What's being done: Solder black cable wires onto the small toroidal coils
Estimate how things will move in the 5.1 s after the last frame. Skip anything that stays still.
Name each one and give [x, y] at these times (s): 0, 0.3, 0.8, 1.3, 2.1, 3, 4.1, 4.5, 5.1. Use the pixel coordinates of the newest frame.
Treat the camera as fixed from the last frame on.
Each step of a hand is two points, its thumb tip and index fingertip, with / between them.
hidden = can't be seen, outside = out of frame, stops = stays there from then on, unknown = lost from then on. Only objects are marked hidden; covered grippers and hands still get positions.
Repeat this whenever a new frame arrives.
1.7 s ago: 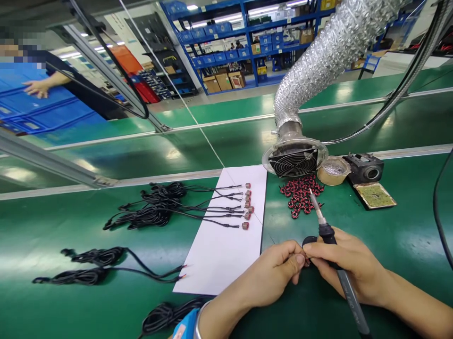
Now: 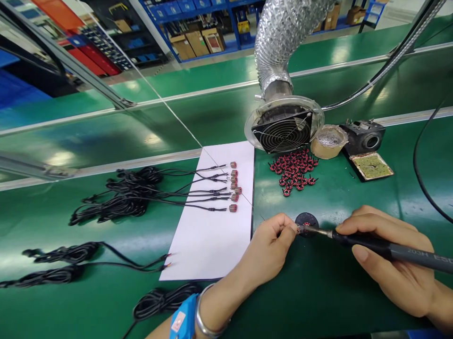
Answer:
soldering iron: [375, 247] [375, 258] [384, 267] [361, 242] [346, 243] [392, 282] [394, 258] [334, 240] [335, 248]
bundled black cable: [164, 301] [165, 301] [166, 300] [165, 302] [170, 302] [173, 304] [175, 302] [174, 302] [178, 302]
left hand: [296, 225]/[294, 237] [296, 225]/[294, 238] [296, 225]/[294, 238] [298, 226]/[296, 242] [299, 228]/[297, 247] [299, 229]/[298, 247] [301, 229]/[299, 247] [302, 227]/[301, 246] [303, 229]/[302, 244]
right hand: [354, 242]/[341, 236] [356, 254]/[338, 246] [364, 264]/[346, 254] [336, 234]/[322, 222] [328, 234]/[312, 228] [369, 277]/[347, 266] [359, 249]/[348, 233] [315, 229]/[303, 230] [317, 234]/[305, 233]

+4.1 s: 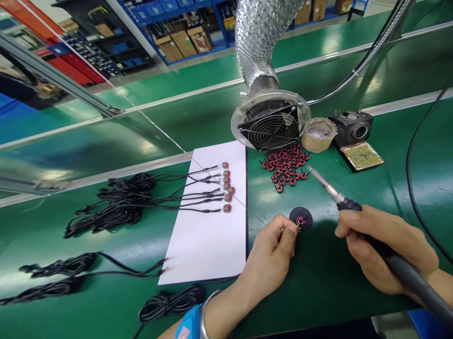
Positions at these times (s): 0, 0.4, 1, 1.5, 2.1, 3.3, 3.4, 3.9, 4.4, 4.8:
soldering iron: [379, 245] [326, 232] [327, 240] [326, 237] [374, 229] [383, 242] [387, 242] [388, 242] [391, 225] [383, 207]
bundled black cable: [170, 304] [169, 304] [172, 304] [175, 303] [181, 303] [187, 295] [187, 294] [188, 296] [182, 301] [182, 298]
thin silver solder wire: [180, 147] [182, 145] [187, 140] [183, 144] [180, 140] [189, 151] [190, 150] [187, 151] [176, 143] [165, 127]
left hand: [295, 223]/[293, 241] [295, 221]/[295, 240] [295, 223]/[296, 238] [299, 222]/[296, 242] [303, 217]/[298, 227] [303, 217]/[300, 231] [303, 217]/[300, 231] [304, 216]/[299, 231] [303, 230]/[299, 240] [303, 234]/[298, 240]
right hand: [348, 238]/[334, 224] [307, 222]/[295, 225] [310, 227]/[297, 227] [309, 230]/[295, 229] [341, 222]/[327, 206] [361, 240]/[346, 234] [363, 240]/[348, 234] [364, 238]/[349, 233] [364, 220]/[358, 211] [359, 196]/[353, 187]

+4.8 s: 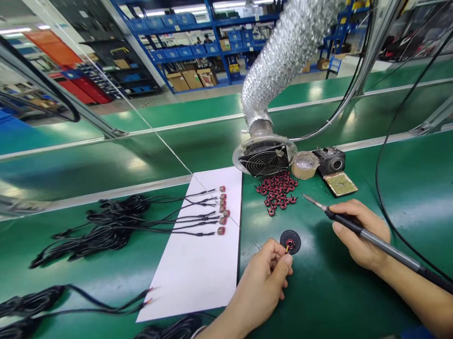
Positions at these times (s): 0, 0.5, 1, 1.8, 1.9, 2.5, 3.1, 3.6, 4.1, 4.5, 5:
soldering iron: [354, 227] [342, 206] [310, 247] [321, 237] [321, 240] [319, 243] [319, 242] [318, 244] [319, 241] [323, 245] [322, 244]
bundled black cable: [168, 330] [166, 335] [163, 335] [159, 338] outside [160, 337] stops
small red toroidal coil: [290, 244] [290, 243] [289, 245] [307, 253] hidden hidden hidden [313, 253] [313, 254] [317, 254] [317, 254]
thin silver solder wire: [177, 157] [174, 162] [176, 160] [193, 154] [194, 155] [199, 154] [192, 157] [189, 159] [186, 155] stops
left hand: [292, 255]/[288, 262] [291, 260]/[286, 246] [290, 263]/[289, 247] [289, 258]/[295, 261] [289, 260]/[296, 263] [289, 261]/[295, 261] [290, 261]/[295, 261] [291, 259]/[296, 264] [291, 259]/[294, 260] [295, 267]/[296, 266] [294, 267]/[297, 266]
right hand: [336, 217]/[331, 210] [324, 198]/[317, 185] [297, 246]/[288, 243] [303, 247]/[296, 234] [303, 250]/[294, 235] [305, 253]/[290, 230] [308, 259]/[293, 239] [308, 265]/[291, 241] [303, 261]/[291, 237] [307, 259]/[293, 241] [309, 261]/[293, 241]

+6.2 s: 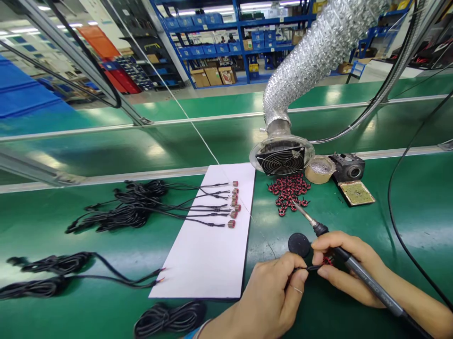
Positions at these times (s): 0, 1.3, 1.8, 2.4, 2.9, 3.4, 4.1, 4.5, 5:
soldering iron: [345, 256] hidden [234, 244] [233, 237] [261, 245] [327, 209] [321, 250] [330, 245] [326, 253]
bundled black cable: [170, 318] [197, 300] [85, 222] [114, 217] [118, 219] stops
small red toroidal coil: [328, 259] hidden hidden hidden [229, 235] stops
thin silver solder wire: [210, 153] [132, 170] [28, 159] [103, 159] [122, 163] [223, 147] [226, 153] [214, 155] [213, 155]
left hand: [300, 273]/[306, 278] [141, 337]/[165, 311] [0, 223]/[38, 208] [79, 222]/[101, 207] [104, 248]/[124, 239] [287, 313]/[303, 333] [285, 252]/[294, 247] [292, 252]/[292, 261] [298, 245]/[292, 262]

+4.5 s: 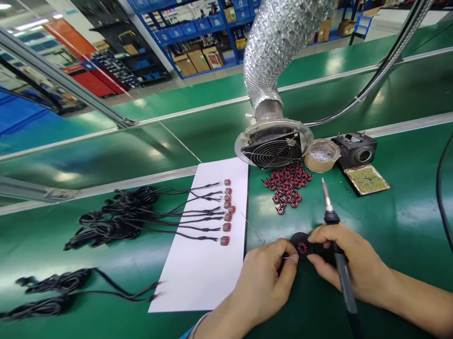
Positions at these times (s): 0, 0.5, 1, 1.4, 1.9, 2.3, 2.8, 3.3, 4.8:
soldering iron: [338, 247] [334, 257] [330, 248] [308, 259] [323, 237] [323, 247] [331, 241] [331, 241] hidden
thin silver solder wire: [193, 153] [189, 154] [188, 156] [187, 150] [189, 149] [205, 143] [212, 148] [215, 143] [156, 152]
left hand: [294, 255]/[296, 263] [301, 247]/[295, 264] [297, 246]/[286, 260] [294, 246]/[285, 256] [292, 245]/[289, 249] [296, 252]/[299, 252] [296, 255]/[301, 254] [295, 251]/[300, 244] [181, 285]/[200, 273]
right hand: [316, 251]/[312, 246] [319, 253]/[311, 254] [314, 240]/[309, 244] [307, 248]/[288, 246] [311, 242]/[299, 234] [312, 248]/[297, 242] [322, 242]/[304, 231] [320, 241]/[305, 232] unknown

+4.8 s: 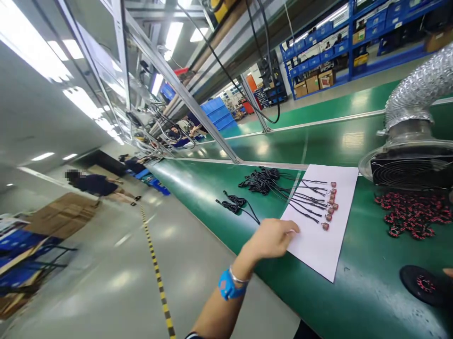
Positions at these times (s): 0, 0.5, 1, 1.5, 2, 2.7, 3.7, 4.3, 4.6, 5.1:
bundled black cable: [236, 200] [246, 212] [259, 228] [276, 250] [277, 251] [277, 252] [279, 252] [279, 252] stops
thin silver solder wire: [304, 151] [309, 151] [315, 151] [322, 152] [325, 150] [333, 150] [330, 151] [331, 154] [332, 155] [334, 152]
left hand: [291, 236]/[302, 238] [249, 195]/[248, 200] [256, 202]/[259, 210] [409, 289]/[414, 294] [424, 288]/[421, 311] [419, 297]/[422, 310] [435, 295]/[414, 300] [435, 281]/[420, 296] [441, 296]/[413, 303] [419, 302]/[422, 315]

